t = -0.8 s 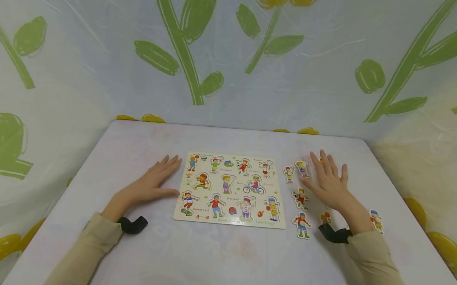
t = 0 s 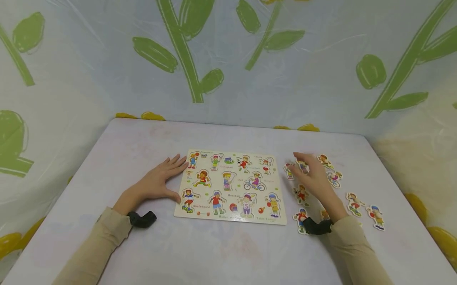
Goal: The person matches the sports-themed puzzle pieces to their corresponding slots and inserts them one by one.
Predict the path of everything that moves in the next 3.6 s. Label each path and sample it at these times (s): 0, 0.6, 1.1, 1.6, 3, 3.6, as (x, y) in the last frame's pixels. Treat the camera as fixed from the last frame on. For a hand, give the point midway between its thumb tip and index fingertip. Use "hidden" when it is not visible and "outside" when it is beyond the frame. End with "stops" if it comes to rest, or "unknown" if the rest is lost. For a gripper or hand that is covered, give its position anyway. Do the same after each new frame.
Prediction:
right hand: (300, 160) (295, 170) (296, 170) (298, 170) (295, 168) (296, 163)

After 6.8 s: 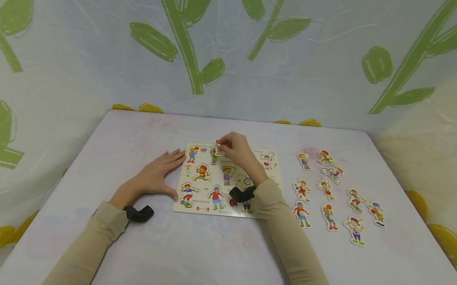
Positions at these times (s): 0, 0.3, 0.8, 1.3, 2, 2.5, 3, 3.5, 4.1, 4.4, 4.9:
badminton player puzzle piece: (219, 148) (215, 155) stops
right hand: (226, 146) (223, 151) (221, 155) (221, 155) (222, 155) (241, 148) (268, 146) (295, 144) (313, 154) (312, 160) (312, 160)

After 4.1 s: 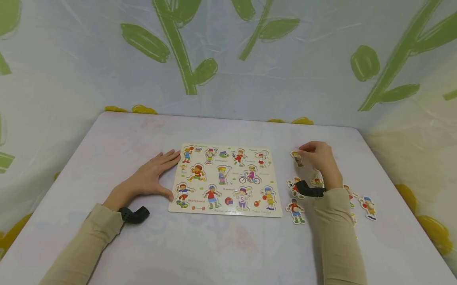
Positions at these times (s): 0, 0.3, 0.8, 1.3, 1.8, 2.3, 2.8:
golfer puzzle piece: (297, 158) (297, 158) (297, 158) (293, 156) (283, 154) (270, 152) (254, 152)
right hand: (306, 151) (305, 158) (305, 158) (301, 155) (290, 153) (276, 150) (261, 150)

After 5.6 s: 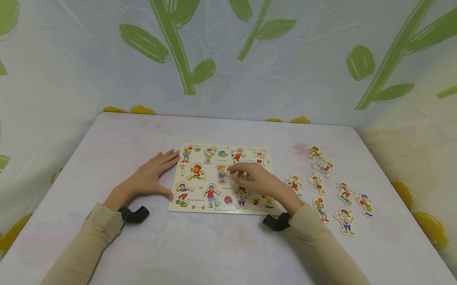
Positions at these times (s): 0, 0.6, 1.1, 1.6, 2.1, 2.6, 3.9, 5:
soccer player puzzle piece: (294, 185) (294, 185) (294, 185) (294, 186) (294, 186) (292, 184) (268, 168) (242, 158)
right hand: (239, 176) (277, 178) (301, 179) (302, 183) (300, 186) (300, 184) (277, 166) (251, 157)

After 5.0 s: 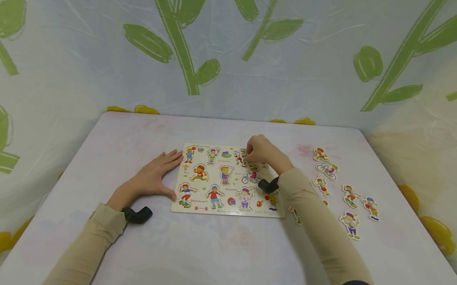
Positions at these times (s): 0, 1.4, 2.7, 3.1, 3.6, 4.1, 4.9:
right hand: (254, 158) (248, 157) (299, 148) (320, 146) (329, 154) stops

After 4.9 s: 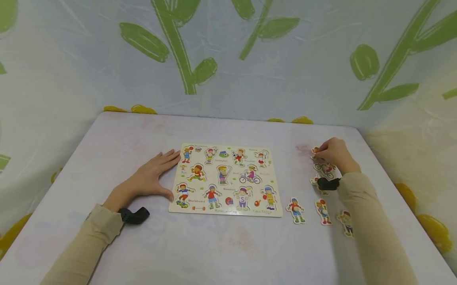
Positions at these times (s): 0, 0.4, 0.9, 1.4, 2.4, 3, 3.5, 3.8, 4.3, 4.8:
runner puzzle piece: (317, 153) (310, 150) (296, 142) (283, 138) (244, 138) (223, 145) (210, 151) (203, 157) (195, 172) (196, 172)
right hand: (324, 155) (319, 151) (304, 144) (291, 140) (252, 139) (232, 146) (218, 154) (212, 159) (203, 172) (203, 175)

